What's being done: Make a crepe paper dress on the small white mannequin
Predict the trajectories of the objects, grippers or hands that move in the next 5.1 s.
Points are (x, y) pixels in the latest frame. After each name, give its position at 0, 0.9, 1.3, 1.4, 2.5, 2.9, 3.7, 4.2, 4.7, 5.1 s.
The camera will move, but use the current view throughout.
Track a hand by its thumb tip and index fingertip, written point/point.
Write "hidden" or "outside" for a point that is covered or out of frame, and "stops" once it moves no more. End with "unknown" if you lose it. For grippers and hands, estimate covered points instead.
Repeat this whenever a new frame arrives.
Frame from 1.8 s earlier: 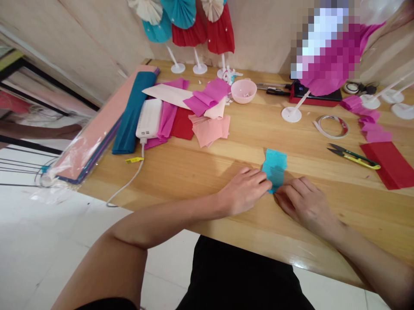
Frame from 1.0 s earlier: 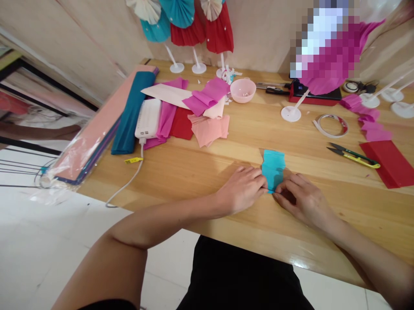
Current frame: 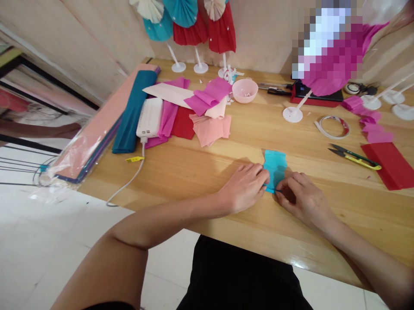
small turquoise crepe paper strip: (275, 171) (281, 159) (282, 155) (282, 154) (289, 157) (289, 158) (288, 159) stops
left hand: (264, 186)/(265, 186) (276, 175)/(279, 174) (278, 172)/(280, 171) (278, 171)/(281, 171) (286, 178)/(286, 172) (286, 179)/(286, 173) (287, 177)/(284, 176) (286, 178)/(282, 177) (285, 178)/(278, 176) (281, 174)/(276, 174)
right hand: (279, 193)/(280, 190) (291, 179)/(286, 170) (294, 179)/(292, 169) (295, 178)/(291, 170) (291, 178)/(291, 177) (290, 181)/(291, 179) (290, 181)/(289, 175) (290, 182)/(290, 181) (292, 181)/(293, 180) (292, 180)/(296, 181)

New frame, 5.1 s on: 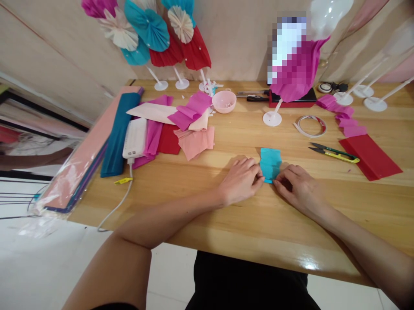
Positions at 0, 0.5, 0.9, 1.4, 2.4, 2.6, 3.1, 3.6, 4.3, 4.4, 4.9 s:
left hand: (264, 178)/(260, 178) (263, 178)/(263, 175) (269, 184)/(267, 180) (267, 182)/(269, 177) (267, 182)/(270, 178) (267, 182)/(270, 178) (268, 182)/(268, 180) (269, 182)/(267, 182) (266, 178)/(261, 178) stops

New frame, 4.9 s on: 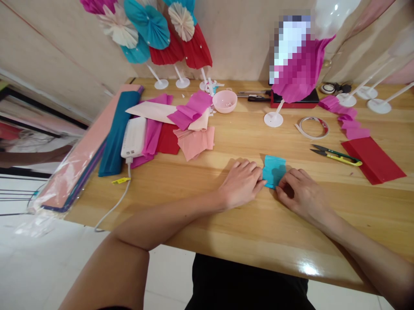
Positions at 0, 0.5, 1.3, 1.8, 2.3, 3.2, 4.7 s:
left hand: (267, 182)/(259, 181) (268, 184)/(266, 183) stops

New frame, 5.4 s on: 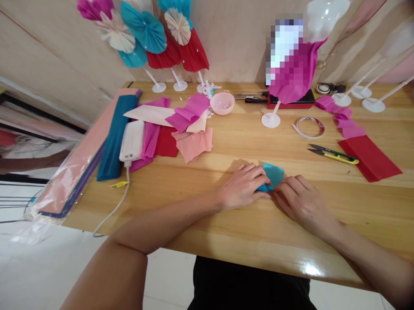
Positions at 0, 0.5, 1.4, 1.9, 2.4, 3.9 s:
left hand: (271, 197)/(269, 185) (269, 191)/(267, 187) (269, 189)/(268, 190) (269, 187)/(264, 187) (269, 184)/(259, 184) (268, 189)/(268, 184)

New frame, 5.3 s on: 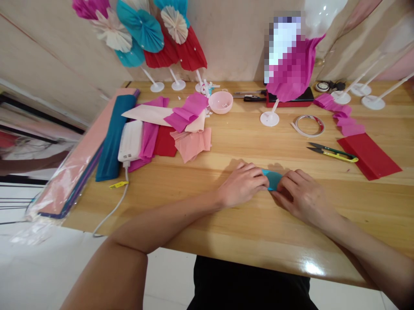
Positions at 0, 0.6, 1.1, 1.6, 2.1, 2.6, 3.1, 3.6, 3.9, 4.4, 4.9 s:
left hand: (268, 187)/(265, 188) (268, 186)/(264, 185) (265, 183)/(258, 184) (264, 183)/(261, 183) (267, 186)/(263, 185) (267, 186)/(264, 184) (268, 190)/(265, 186) (269, 188)/(264, 188) (268, 187)/(264, 187) (267, 187)/(263, 186) (263, 182)/(257, 182)

